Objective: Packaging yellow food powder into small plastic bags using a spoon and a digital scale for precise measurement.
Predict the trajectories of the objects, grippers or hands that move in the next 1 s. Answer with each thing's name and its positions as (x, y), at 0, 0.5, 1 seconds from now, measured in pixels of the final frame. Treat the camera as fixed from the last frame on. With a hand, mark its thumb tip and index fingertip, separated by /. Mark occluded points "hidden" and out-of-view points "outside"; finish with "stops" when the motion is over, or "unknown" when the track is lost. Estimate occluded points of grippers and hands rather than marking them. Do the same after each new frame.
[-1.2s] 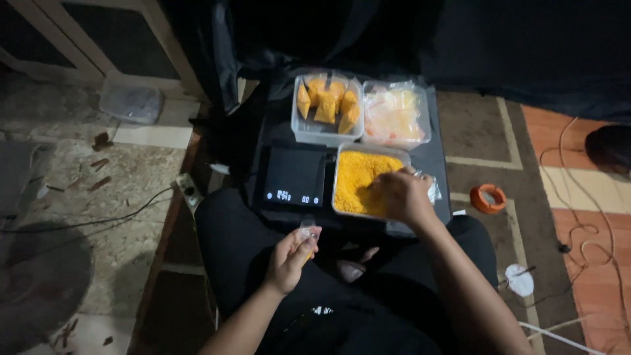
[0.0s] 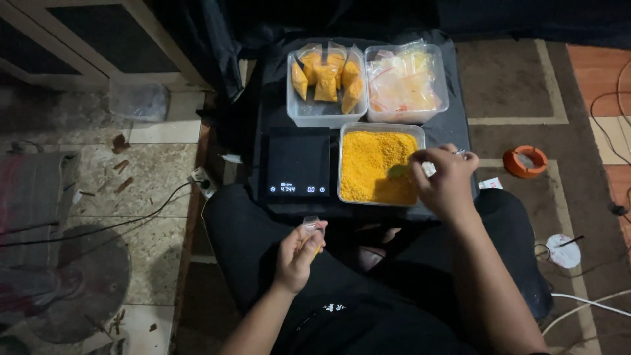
small spoon: (404, 169) (401, 153) (389, 159)
right hand: (411, 162)/(409, 162) (406, 158)/(403, 155) (399, 155)/(397, 157)

